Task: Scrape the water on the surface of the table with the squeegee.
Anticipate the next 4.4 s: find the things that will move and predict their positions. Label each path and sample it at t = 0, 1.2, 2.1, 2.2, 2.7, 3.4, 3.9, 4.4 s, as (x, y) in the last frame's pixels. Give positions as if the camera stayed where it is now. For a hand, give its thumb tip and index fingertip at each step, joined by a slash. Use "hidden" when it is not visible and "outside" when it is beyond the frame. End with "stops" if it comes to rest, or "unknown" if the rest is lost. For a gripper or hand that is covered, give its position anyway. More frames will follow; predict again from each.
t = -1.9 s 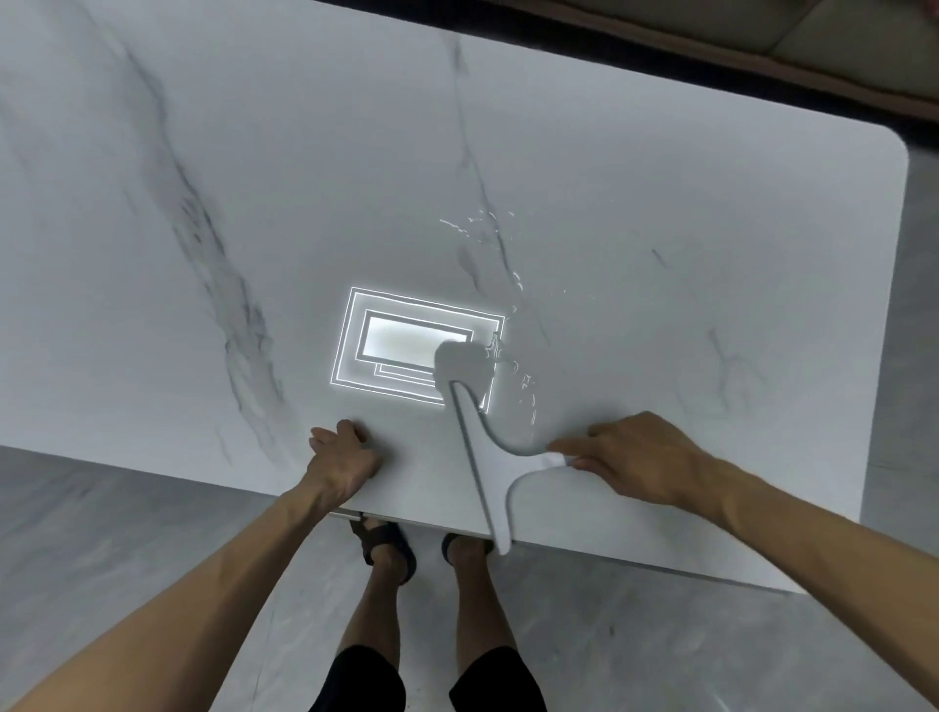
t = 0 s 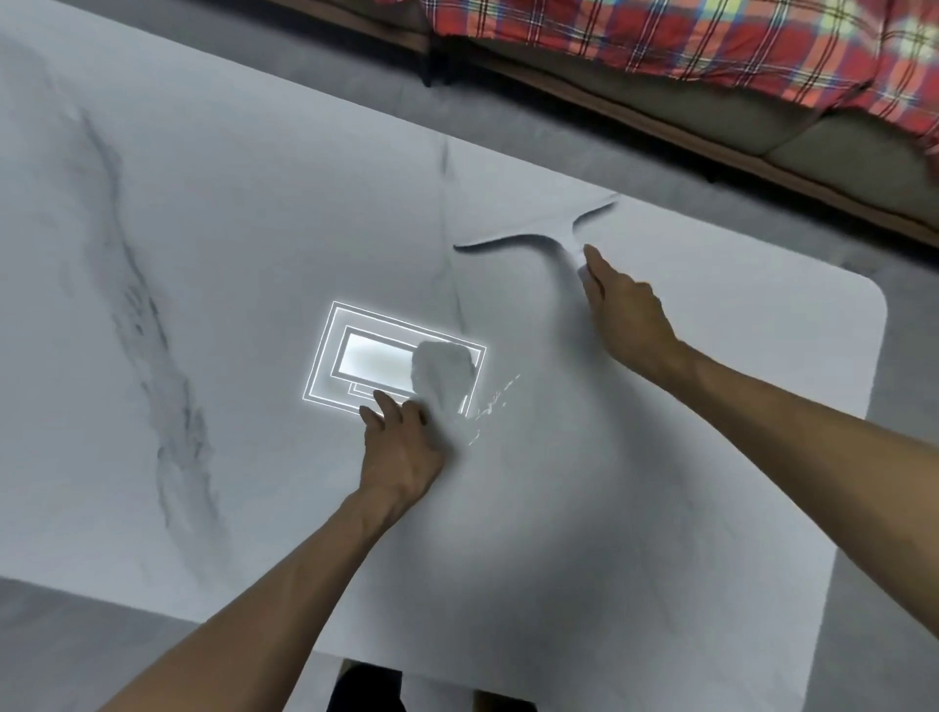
white squeegee: (558, 225) (616, 222) (588, 451) (462, 490) (457, 505) (337, 604) (451, 538) (514, 624)
left hand: (413, 444)/(410, 408) (387, 455)/(393, 444) (354, 567)/(356, 536) (323, 573)/(322, 542) (346, 590)/(349, 566) (285, 621)/(278, 591) (346, 625)/(345, 601) (386, 616)/(388, 622)
right hand: (589, 273)/(590, 249) (631, 255)/(609, 251) (628, 523)/(617, 468) (534, 538)/(521, 483) (545, 534)/(521, 498) (415, 602)/(383, 574) (545, 573)/(521, 536) (599, 664)/(576, 620)

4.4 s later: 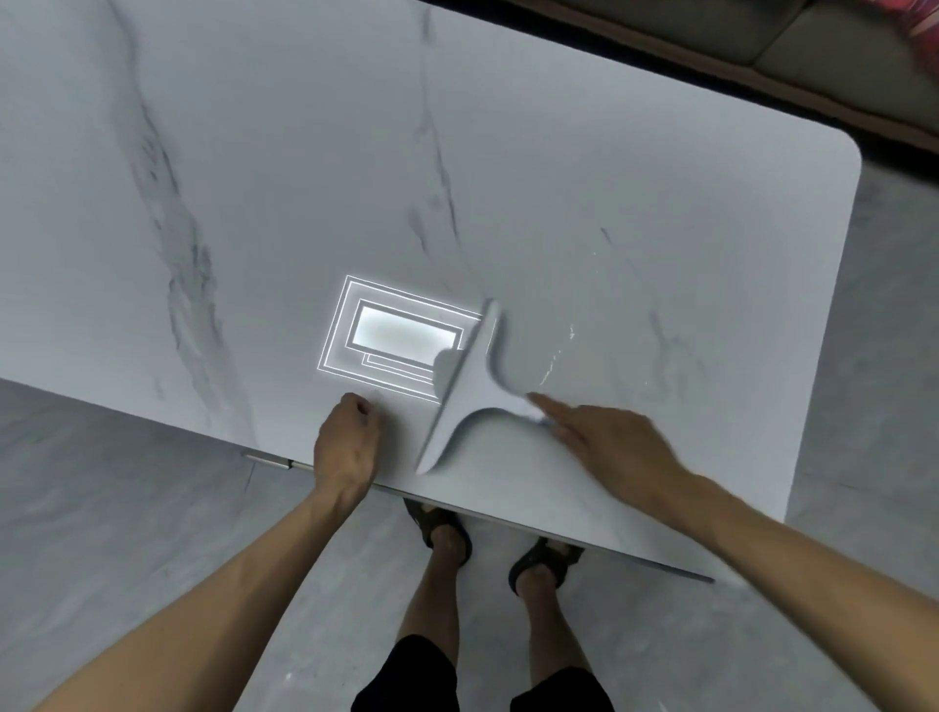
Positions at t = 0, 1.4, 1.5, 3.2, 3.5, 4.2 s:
white squeegee: (480, 391) (708, 477) (737, 478) (679, 112) (629, 237) (701, 104)
left hand: (368, 407)/(370, 416) (536, 477)/(524, 483) (546, 473)/(534, 483) unknown
right hand: (557, 420)/(537, 386) (797, 482)/(753, 455) (839, 488)/(782, 457) (688, 161)/(685, 129) (705, 298)/(686, 257) (717, 154)/(718, 127)

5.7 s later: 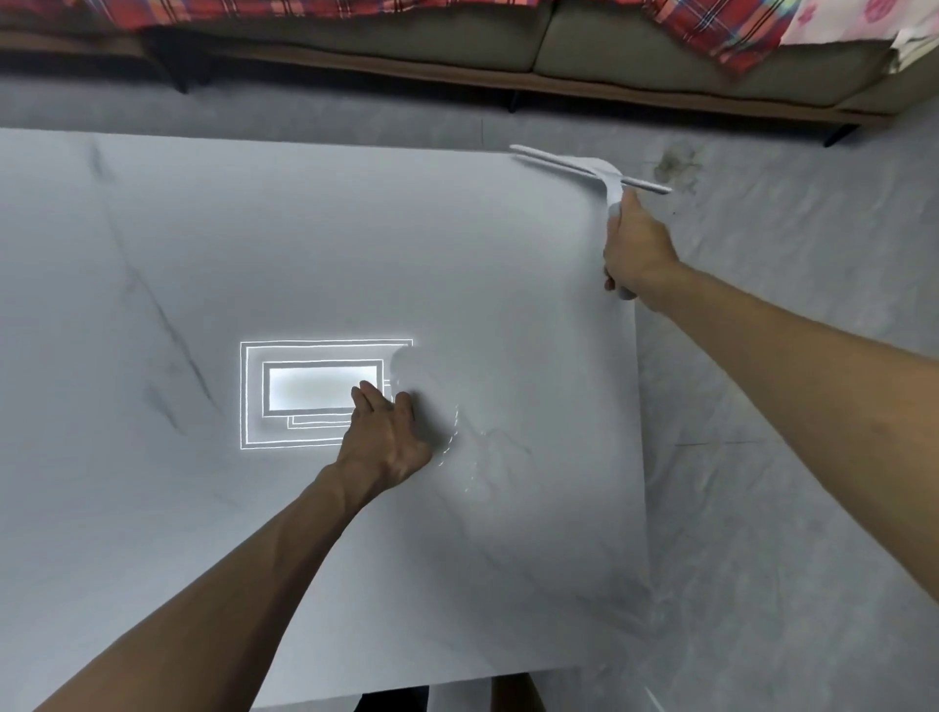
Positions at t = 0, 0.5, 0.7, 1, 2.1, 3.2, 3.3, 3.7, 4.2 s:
white squeegee: (610, 181) (576, 450) (547, 429) (505, 399) (549, 502) (322, 633) (370, 580) (561, 512) (479, 618)
right hand: (619, 227)/(623, 197) (601, 464)/(577, 485) unknown

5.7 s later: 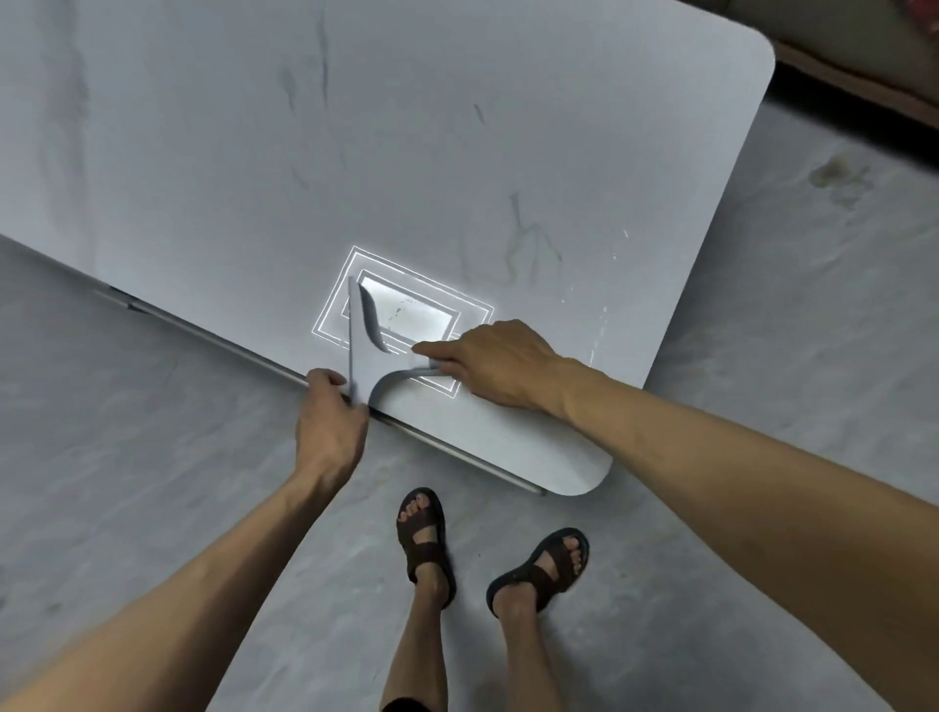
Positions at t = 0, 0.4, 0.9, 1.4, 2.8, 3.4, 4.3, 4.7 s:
white squeegee: (377, 364) (550, 383) (681, 420) (570, 408) (781, 275) (705, 290) (431, 414) (496, 385)
left hand: (357, 400)/(342, 382) (445, 430)/(449, 403) (510, 452)/(501, 418) (468, 381)/(460, 366) (540, 390)/(538, 368) (537, 399)/(542, 378) (385, 374)/(375, 372) (398, 411)/(399, 386)
right hand: (443, 358)/(414, 343) (635, 405)/(605, 377) (784, 458)/(750, 422) (655, 401)/(617, 377) (864, 327)/(839, 308) (718, 365)/(728, 312) (488, 423)/(465, 395) (577, 418)/(555, 389)

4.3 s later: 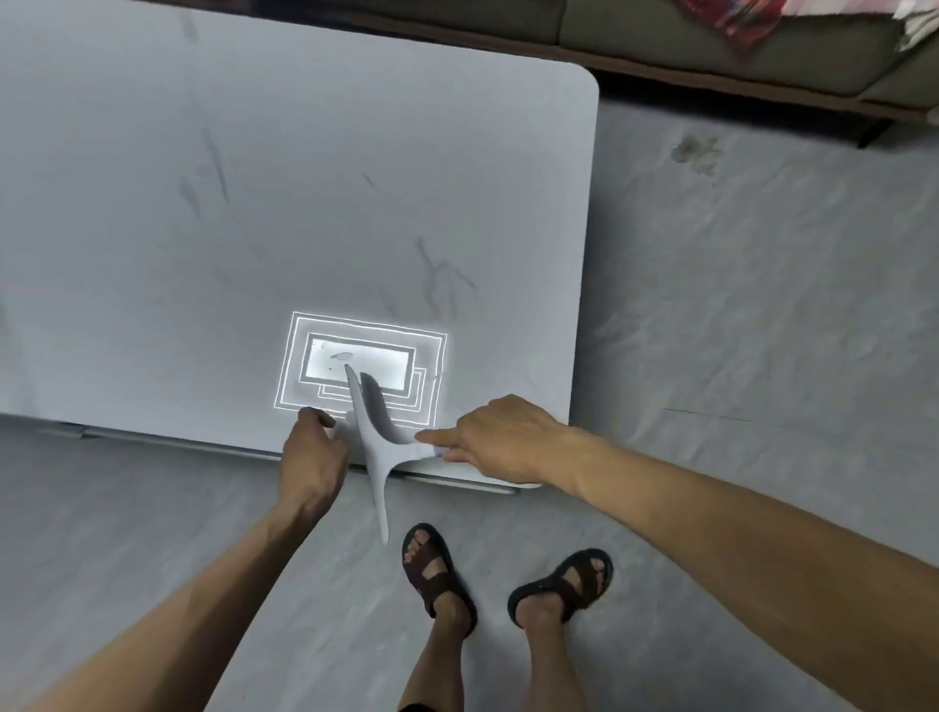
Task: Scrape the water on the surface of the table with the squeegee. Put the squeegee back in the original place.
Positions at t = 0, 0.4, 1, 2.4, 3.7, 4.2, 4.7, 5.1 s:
white squeegee: (387, 452) (439, 410) (590, 412) (608, 395) (642, 368) (781, 653) hidden hidden
left hand: (339, 429)/(330, 430) (361, 459)/(356, 436) (417, 442)/(415, 433) (444, 463)/(444, 456) (582, 544)/(577, 533) outside unknown
right hand: (437, 445)/(414, 426) (512, 418)/(489, 399) (637, 416)/(616, 402) (675, 404)/(652, 391) (686, 376)/(661, 389) (806, 667)/(822, 711) unknown

